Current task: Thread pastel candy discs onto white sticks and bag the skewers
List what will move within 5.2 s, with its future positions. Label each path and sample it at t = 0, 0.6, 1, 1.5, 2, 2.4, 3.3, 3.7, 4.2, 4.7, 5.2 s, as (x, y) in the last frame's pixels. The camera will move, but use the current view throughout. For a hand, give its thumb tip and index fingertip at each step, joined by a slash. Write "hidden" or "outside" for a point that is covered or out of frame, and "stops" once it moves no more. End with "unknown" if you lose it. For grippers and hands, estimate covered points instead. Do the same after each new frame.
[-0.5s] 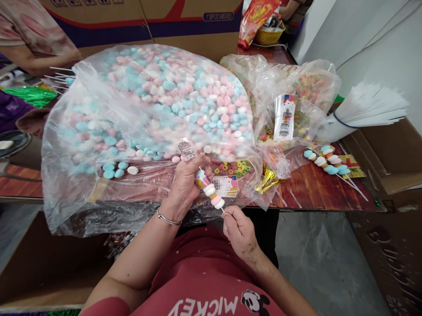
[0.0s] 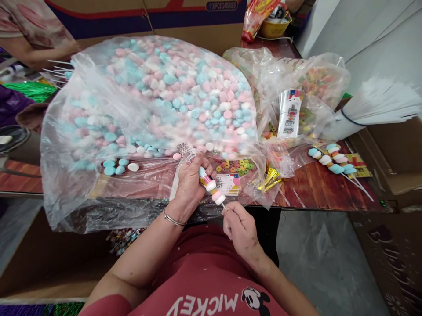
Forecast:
candy skewer with pink bottom disc: (210, 185) (214, 178) (210, 178) (213, 181) (204, 177) (209, 177) (211, 161) (232, 165) hidden hidden hidden
clear printed candy sleeve: (195, 164) (211, 171) (206, 174) (209, 173) (201, 175) (206, 170) (210, 158) (231, 161) hidden hidden hidden
left hand: (206, 150)/(202, 161) (230, 177)/(226, 183) (202, 152)/(202, 151) (226, 171)/(219, 177) (197, 147)/(192, 154) (218, 160)/(211, 166) (226, 181)/(226, 189) (233, 210)/(235, 213) (221, 201)/(227, 197) (224, 219)/(219, 217) (229, 217)/(219, 226)
right hand: (226, 210)/(224, 217) (226, 203)/(223, 208) (230, 205)/(225, 205) (226, 196)/(220, 205) (225, 205)/(221, 207) (226, 201)/(219, 210) (228, 194)/(228, 182) (233, 184)/(226, 192) (214, 208)/(212, 208) (226, 214)/(226, 220) (232, 213)/(233, 217)

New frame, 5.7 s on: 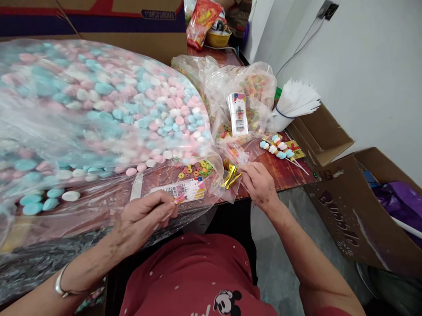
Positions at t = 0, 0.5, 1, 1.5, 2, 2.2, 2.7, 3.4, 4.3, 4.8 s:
candy skewer with pink bottom disc: (165, 219) (167, 224) (170, 227) (183, 225) (185, 221) (187, 222) (175, 224) hidden (142, 195) hidden
clear printed candy sleeve: (167, 217) (168, 223) (171, 227) (183, 225) (185, 221) (187, 222) (171, 228) hidden (142, 193) hidden
gold twist tie: hidden hidden (241, 169) (229, 171) (195, 195) (194, 197) (196, 195) hidden (136, 224) hidden
left hand: (176, 203)/(175, 215) (176, 209)/(173, 220) (181, 210)/(179, 218) (192, 204)/(190, 211) (195, 199)/(192, 206) (195, 199)/(191, 199) (197, 207)/(194, 210) (188, 195)/(192, 197) (141, 203)/(154, 208) unknown
right hand: (241, 175)/(233, 173) (243, 170)/(242, 175) (252, 163)/(248, 165) (237, 164)/(243, 157) (197, 194)/(193, 194) (198, 192)/(194, 198) (195, 209)/(190, 212) (196, 190)/(195, 195) (143, 223)/(135, 230) (196, 180)/(196, 183)

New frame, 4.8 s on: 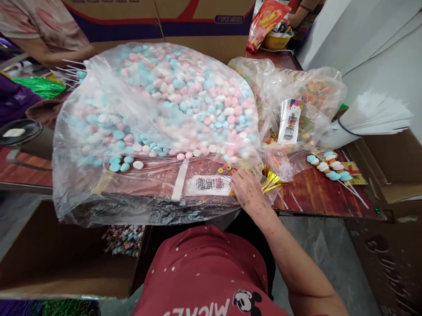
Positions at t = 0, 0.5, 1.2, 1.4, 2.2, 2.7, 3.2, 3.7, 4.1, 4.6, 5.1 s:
candy skewer with blue end discs: (322, 167) (322, 167) (322, 167) (322, 167) (322, 167) (322, 167) (330, 168) (262, 182) (262, 179) (257, 190) (257, 190)
clear printed candy sleeve: (211, 184) (206, 187) (215, 190) (219, 188) (238, 196) (227, 200) (221, 202) (208, 201) stops
right hand: (233, 179)/(232, 183) (227, 184)/(222, 184) (236, 185)/(231, 186) (235, 187)/(232, 189) (239, 192)/(233, 195) (348, 189)/(341, 185) (357, 190)/(347, 193) (302, 193)/(296, 186) (302, 192)/(296, 186) (297, 201)/(292, 199) (297, 202)/(295, 199)

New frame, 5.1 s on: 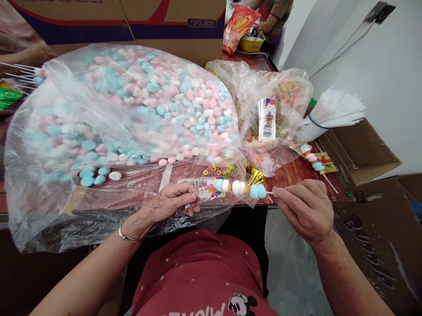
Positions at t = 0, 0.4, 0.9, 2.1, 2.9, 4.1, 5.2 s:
candy skewer with blue end discs: (239, 188) (239, 188) (244, 188) (247, 191) (238, 202) (232, 198) (223, 202)
clear printed candy sleeve: (189, 206) (194, 213) (195, 210) (198, 211) (192, 213) (190, 208) (187, 214)
left hand: (197, 197)/(195, 204) (206, 205)/(199, 207) (204, 206)/(201, 210) (207, 203)/(201, 207) (205, 206)/(198, 210) (200, 202)/(192, 204) (206, 210)/(208, 208)
right hand: (276, 194)/(274, 191) (277, 197)/(274, 194) (281, 194)/(274, 191) (284, 196)/(277, 193) (272, 204)/(267, 203) (263, 199)/(259, 200) (254, 197)/(254, 207)

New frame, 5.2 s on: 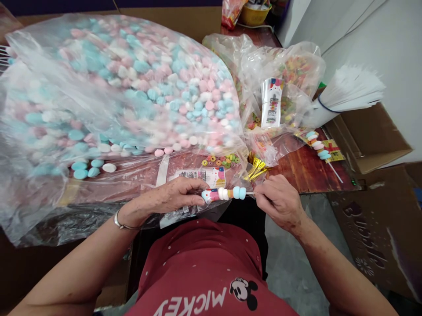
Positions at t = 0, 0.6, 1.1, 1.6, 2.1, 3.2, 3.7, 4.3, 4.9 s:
candy skewer with blue end discs: (224, 194) (215, 200) (214, 184) (204, 193) (203, 188) (207, 184) (201, 186) (208, 184) (197, 167)
clear printed candy sleeve: (187, 206) (191, 210) (184, 157) (174, 169) (193, 162) (202, 171) (196, 180) (203, 175) (195, 164)
left hand: (206, 202)/(209, 200) (217, 206)/(224, 198) (228, 217)/(252, 209) (185, 167)/(183, 160) (214, 171)/(209, 179) (221, 183)/(217, 182) (199, 154)/(192, 161) (220, 174)/(213, 182) (221, 178)/(217, 183)
right hand: (257, 188)/(256, 199) (246, 196)/(246, 206) (235, 209)/(228, 216) (224, 211)/(220, 221) (217, 214)/(212, 218) (216, 199)/(215, 207) (218, 208)/(214, 214) (212, 198)/(212, 206) (212, 204)/(207, 210)

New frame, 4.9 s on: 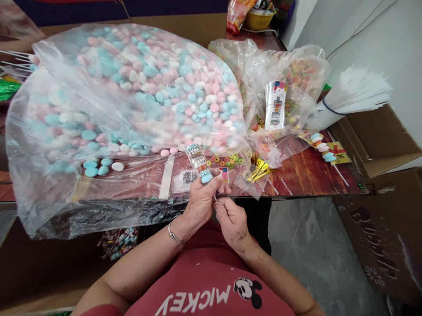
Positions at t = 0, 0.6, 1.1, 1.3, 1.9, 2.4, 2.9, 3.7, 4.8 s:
candy skewer with blue end discs: (201, 167) (219, 168) (212, 173) (183, 188) hidden hidden (206, 215) (216, 214) (199, 216)
clear printed candy sleeve: (199, 163) (219, 163) (210, 171) (179, 187) hidden hidden (208, 212) (215, 215) (196, 217)
left hand: (225, 177)/(220, 183) (226, 187)/(222, 199) (228, 219)/(234, 223) (222, 205)/(233, 192) (219, 217)/(206, 226) (215, 210)/(220, 214) (220, 203)/(214, 214) (231, 195)/(226, 195) (222, 219)/(223, 219)
right hand: (216, 203)/(210, 209) (224, 197)/(222, 191) (219, 194)/(218, 200) (211, 201)/(208, 206) (221, 214)/(223, 221) (232, 206)/(233, 211) (280, 172)/(274, 172) (239, 193)/(235, 204) (224, 213)/(221, 213)

